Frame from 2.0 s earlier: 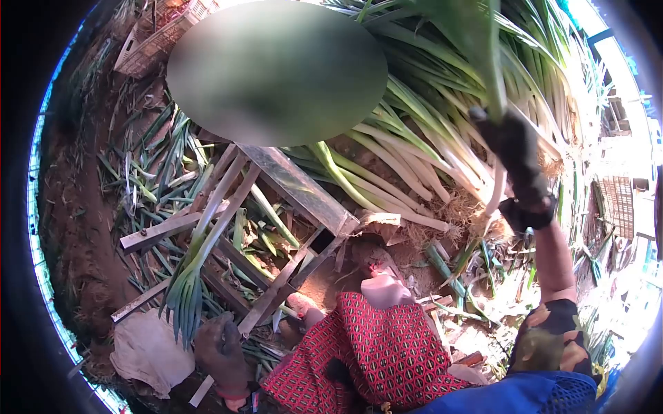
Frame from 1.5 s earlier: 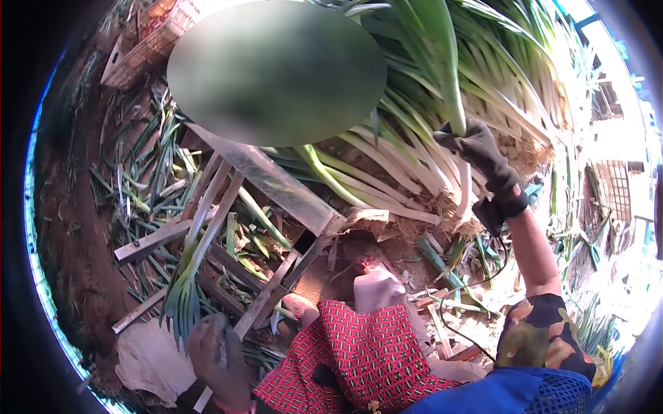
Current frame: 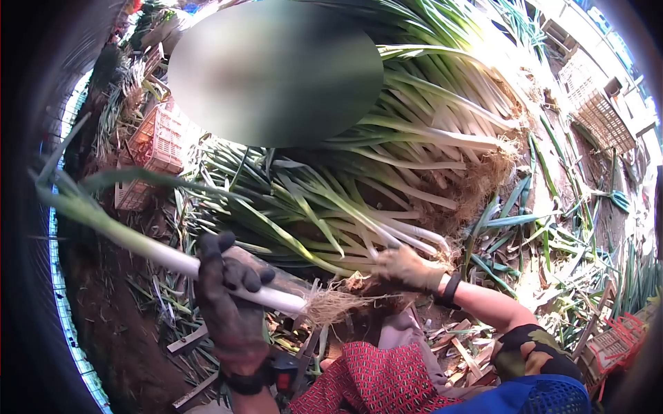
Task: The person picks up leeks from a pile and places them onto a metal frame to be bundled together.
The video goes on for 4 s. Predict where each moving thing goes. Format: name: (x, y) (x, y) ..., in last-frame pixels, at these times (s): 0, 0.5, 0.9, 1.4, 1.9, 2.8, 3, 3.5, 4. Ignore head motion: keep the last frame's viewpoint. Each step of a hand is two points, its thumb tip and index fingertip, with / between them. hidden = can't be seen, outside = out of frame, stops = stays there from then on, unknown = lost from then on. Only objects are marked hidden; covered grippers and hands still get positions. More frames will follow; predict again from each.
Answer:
pair of leeks: (155, 252) (288, 220) (316, 226) (290, 234) (159, 358) (255, 349) (264, 351) (265, 360) (261, 355)
left hand: (207, 244)/(228, 237) (331, 267)/(338, 256) (347, 270)/(357, 256) (347, 306)/(343, 290) outside (261, 372)/(247, 365) (262, 369)/(252, 363) (271, 377)/(261, 365) (267, 372)/(249, 361)
right hand: (385, 265)/(380, 262) (433, 145)/(444, 144) (363, 259)/(361, 260) (320, 244)/(302, 255) (183, 411)/(161, 379) (242, 343)/(233, 341) (257, 333)/(247, 332) (268, 338)/(252, 339) (266, 338)/(245, 335)

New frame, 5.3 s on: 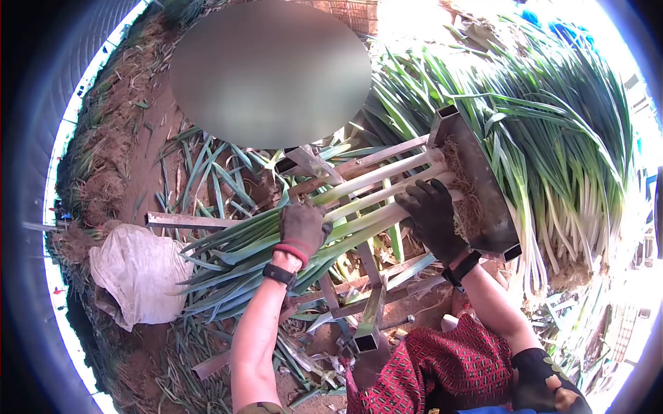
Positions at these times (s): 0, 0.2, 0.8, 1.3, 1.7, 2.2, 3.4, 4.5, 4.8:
pair of leeks: (347, 234) (347, 234) (334, 224) (339, 221) stops
slender leek with curved stem: hidden hidden hidden hidden hidden (517, 230) (491, 229) stops
single leek: hidden hidden hidden hidden hidden hidden hidden (525, 214) (512, 233)
left hand: (327, 224)/(321, 213) (326, 215)/(316, 206) (315, 239)/(322, 207) (307, 234)/(305, 212) (307, 235)/(311, 210) (300, 242)/(299, 213) (311, 252)/(303, 220) (307, 246)/(304, 209) (303, 245)/(297, 212)
right hand: (406, 219)/(400, 198) (405, 218)/(399, 196) (398, 208)/(390, 182) (398, 204)/(388, 185) (479, 299)/(479, 281) (526, 238)/(530, 241) (563, 235)/(565, 235) (528, 250)/(528, 256) (533, 270)/(536, 272)

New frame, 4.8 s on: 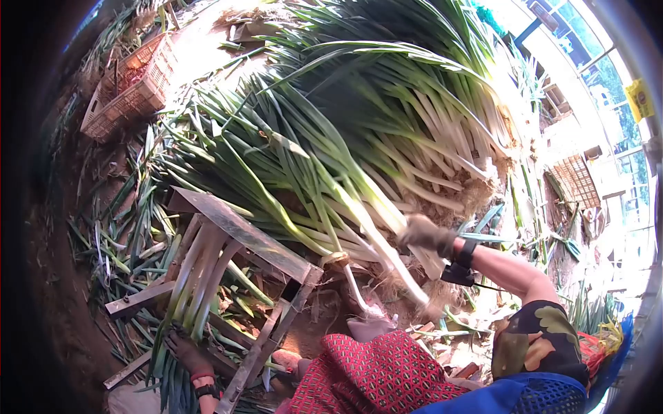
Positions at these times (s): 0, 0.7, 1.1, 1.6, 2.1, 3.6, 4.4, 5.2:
bunch of leeks: hidden (405, 166) (389, 199) (531, 296) (527, 345) hidden (192, 346) (206, 339)
left hand: (195, 343)/(171, 324) (196, 341)/(172, 324) (194, 356)/(171, 331) outside (495, 355)/(490, 345) unknown
right hand: (399, 236)/(407, 233) (437, 174)/(441, 153) (418, 230)/(425, 224) (536, 319)/(512, 318) (538, 354)/(516, 365) outside (215, 310)/(199, 311) (249, 323)/(222, 320)

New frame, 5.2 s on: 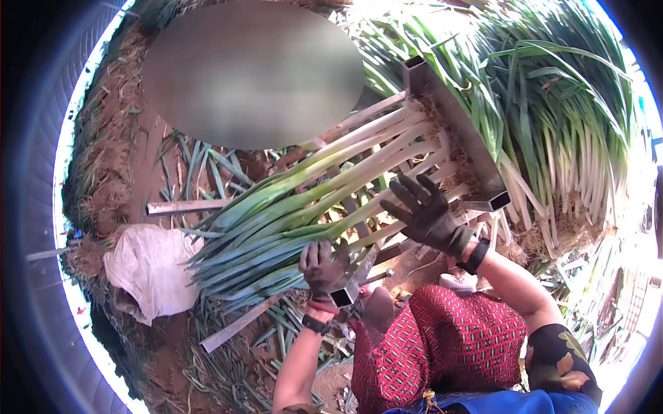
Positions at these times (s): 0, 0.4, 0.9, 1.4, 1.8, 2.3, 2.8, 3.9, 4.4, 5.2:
bunch of leeks: (337, 212) (333, 216) (339, 218) (338, 216) (337, 202) (332, 209) (337, 213) (337, 205) (334, 207) (345, 191)
left hand: (347, 254)/(338, 235) (332, 242)/(323, 219) (319, 253)/(319, 239) (349, 253)/(341, 231) (331, 232)/(338, 209) (321, 215)/(312, 196) (335, 226)/(318, 208) (326, 207)/(319, 206) (345, 248)/(333, 219) (329, 219)/(324, 184)
right hand: (405, 218)/(385, 199) (401, 224)/(386, 192) (395, 215)/(385, 201) (408, 226)/(392, 203) (395, 194)/(378, 174) (398, 205)/(381, 186) (404, 205)/(386, 194) (397, 206)/(381, 185) (397, 204)/(382, 183) (392, 185)/(377, 166)

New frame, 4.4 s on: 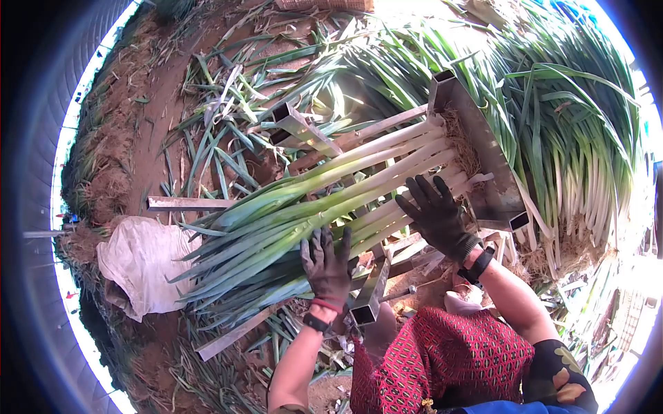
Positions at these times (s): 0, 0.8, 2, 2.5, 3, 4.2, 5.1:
bunch of leeks: (347, 217) (353, 201) (343, 204) stops
left hand: (355, 260)/(346, 230) (340, 229)/(338, 193) (333, 235)/(332, 200) (329, 233)/(333, 197) (330, 236)/(327, 197) (339, 238)/(339, 196) (482, 336)/(484, 278)
right hand: (413, 219)/(401, 197) (410, 199)/(397, 179) (518, 225)/(518, 227) (534, 216)/(539, 211) (521, 208)/(530, 200) (509, 208)/(521, 200) unknown

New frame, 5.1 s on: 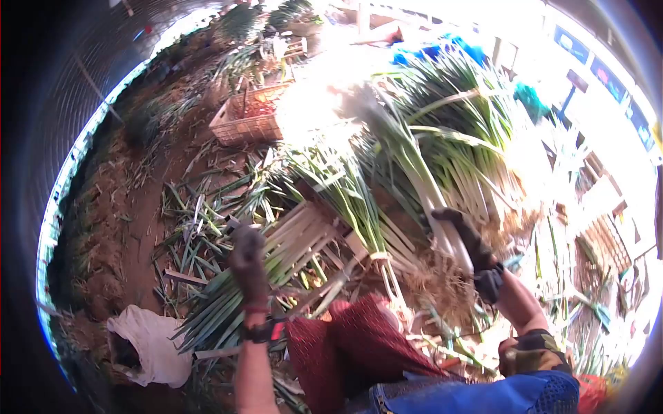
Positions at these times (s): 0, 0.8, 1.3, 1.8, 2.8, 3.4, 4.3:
bunch of leeks: (425, 186) (440, 241) (432, 243) (423, 250) (404, 247) (410, 246) (346, 232)
left hand: (261, 241)/(252, 226) (421, 299)/(429, 296) (419, 304)/(421, 310) (417, 326)/(425, 320) (377, 317)/(389, 317) (408, 335)/(415, 319) (246, 284)/(243, 273)
right hand: (437, 214)/(423, 219) (445, 282)/(437, 286) (448, 287)/(443, 284) (417, 301)/(415, 303) (411, 247)/(412, 246) (421, 266)/(399, 270) (344, 267)/(339, 231)

